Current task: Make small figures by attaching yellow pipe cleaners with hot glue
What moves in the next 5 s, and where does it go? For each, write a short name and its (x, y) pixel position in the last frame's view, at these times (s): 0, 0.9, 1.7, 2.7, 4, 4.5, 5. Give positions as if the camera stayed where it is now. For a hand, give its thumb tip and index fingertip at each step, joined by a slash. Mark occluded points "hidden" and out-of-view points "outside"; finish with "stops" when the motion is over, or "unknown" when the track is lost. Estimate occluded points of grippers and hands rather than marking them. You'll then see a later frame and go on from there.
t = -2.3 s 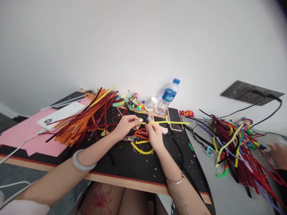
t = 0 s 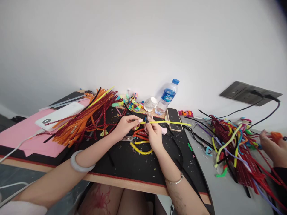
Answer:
long yellow pipe cleaner: (165, 122) (165, 130) (156, 117) (151, 104) (159, 110) stops
pink hot glue gun: (161, 129) (161, 129) (153, 124) (156, 119) stops
left hand: (142, 121)/(142, 123) (140, 119)/(139, 116) (136, 116)/(135, 113) (128, 111)/(127, 108) (135, 116)/(134, 113) stops
right hand: (147, 122)/(147, 130) (148, 121)/(148, 123) (156, 119)/(155, 118) (154, 123)/(154, 118) (150, 123)/(150, 122) (151, 123)/(151, 124) (151, 124)/(153, 127)

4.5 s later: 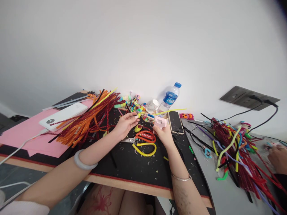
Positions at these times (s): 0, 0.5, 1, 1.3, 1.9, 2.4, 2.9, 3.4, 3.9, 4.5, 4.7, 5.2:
long yellow pipe cleaner: (161, 113) (162, 114) (162, 113) (159, 108) (165, 123) (171, 135) (167, 137) (163, 139) (160, 142) (159, 144) stops
left hand: (138, 117)/(136, 114) (137, 117)/(136, 113) (137, 117)/(136, 113) (135, 114)/(133, 111) (140, 119)/(139, 116) (143, 123)/(142, 120) (142, 121)/(140, 117) (141, 120)/(140, 117) (142, 121)/(140, 117) (143, 122)/(141, 119) stops
right hand: (153, 125)/(153, 126) (153, 126)/(155, 129) (152, 127)/(152, 128) (153, 126)/(152, 122) (159, 129)/(159, 120) (153, 124)/(153, 128) (150, 125)/(152, 131) (147, 127)/(147, 131) (144, 128)/(144, 132) stops

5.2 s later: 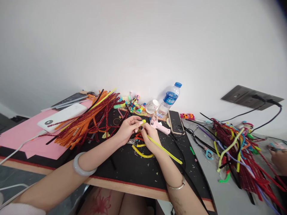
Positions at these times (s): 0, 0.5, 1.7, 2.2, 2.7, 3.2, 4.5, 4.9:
long yellow pipe cleaner: (159, 146) (159, 145) (159, 145) (159, 145) (160, 144) (166, 139) (165, 115) (167, 121)
left hand: (143, 123)/(141, 120) (143, 123)/(141, 120) (143, 123)/(142, 120) (143, 123)/(142, 120) (142, 123)/(141, 119) (142, 122)/(142, 119) (145, 128)/(145, 124) (144, 126)/(144, 123)
right hand: (143, 129)/(143, 133) (144, 129)/(142, 133) (144, 129)/(142, 133) (144, 129)/(143, 133) (143, 129)/(142, 133) (150, 125)/(150, 128) (153, 122)/(151, 126) (151, 123)/(151, 128)

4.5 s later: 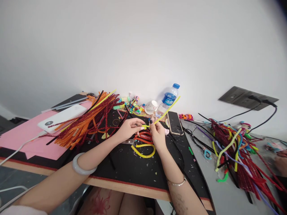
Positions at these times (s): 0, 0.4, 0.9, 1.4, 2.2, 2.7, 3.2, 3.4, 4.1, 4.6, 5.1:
long yellow pipe cleaner: (163, 115) (166, 121) (163, 115) (156, 112) (137, 96) (136, 94) (138, 93) (139, 93) (136, 92) stops
pink hot glue gun: (165, 130) (165, 130) (165, 130) (165, 130) (157, 123) (160, 121) (158, 121) (159, 121) (158, 121) (157, 121) (154, 122)
left hand: (144, 128)/(144, 125) (143, 127)/(143, 124) (144, 128)/(143, 127) (146, 132)/(145, 130) (139, 120)/(137, 118) (137, 118)/(135, 117) (137, 118)/(136, 118) (138, 118)/(136, 117) (136, 117)/(134, 116) stops
right hand: (152, 122)/(150, 126) (150, 123)/(150, 129) (151, 123)/(152, 128) (154, 122)/(152, 128) (157, 128)/(158, 122) (153, 125)/(153, 126) (152, 125)/(152, 127) (153, 125)/(152, 127) (152, 125)/(153, 128) (151, 126)/(152, 130) (154, 127)/(152, 119)

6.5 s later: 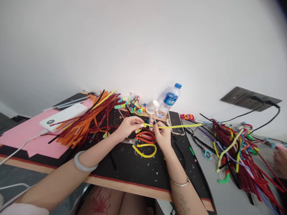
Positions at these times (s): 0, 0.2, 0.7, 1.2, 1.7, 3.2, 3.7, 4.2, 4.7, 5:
long yellow pipe cleaner: (171, 127) (170, 129) (166, 138) (161, 143) (157, 146) (149, 148) (151, 147) stops
left hand: (144, 126)/(143, 124) (143, 124)/(143, 120) (142, 122)/(141, 118) (142, 122)/(141, 119) (143, 123)/(142, 120) (142, 122)/(141, 119) (143, 123)/(141, 120) stops
right hand: (155, 124)/(155, 132) (155, 125)/(155, 133) (152, 128)/(153, 135) (148, 130)/(149, 136) (145, 130)/(145, 136) (143, 130)/(140, 130) stops

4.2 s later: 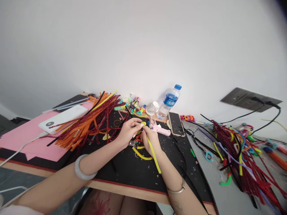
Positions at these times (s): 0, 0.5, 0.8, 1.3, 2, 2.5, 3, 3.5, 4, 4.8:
long yellow pipe cleaner: (152, 149) (152, 148) (152, 148) (153, 148) (157, 147) (170, 130) (168, 118) (164, 116) (166, 118) (167, 119)
left hand: (144, 125)/(142, 122) (144, 125)/(142, 123) (144, 125)/(143, 123) (144, 125)/(142, 124) (143, 124)/(143, 122) (144, 125)/(146, 122) (145, 126)/(147, 123) (147, 131)/(147, 124) stops
right hand: (144, 131)/(140, 131) (144, 131)/(140, 133) (144, 131)/(140, 133) (144, 131)/(141, 135) (146, 130)/(145, 135) (151, 127)/(150, 134) (153, 126)/(153, 132) (151, 127)/(152, 134) stops

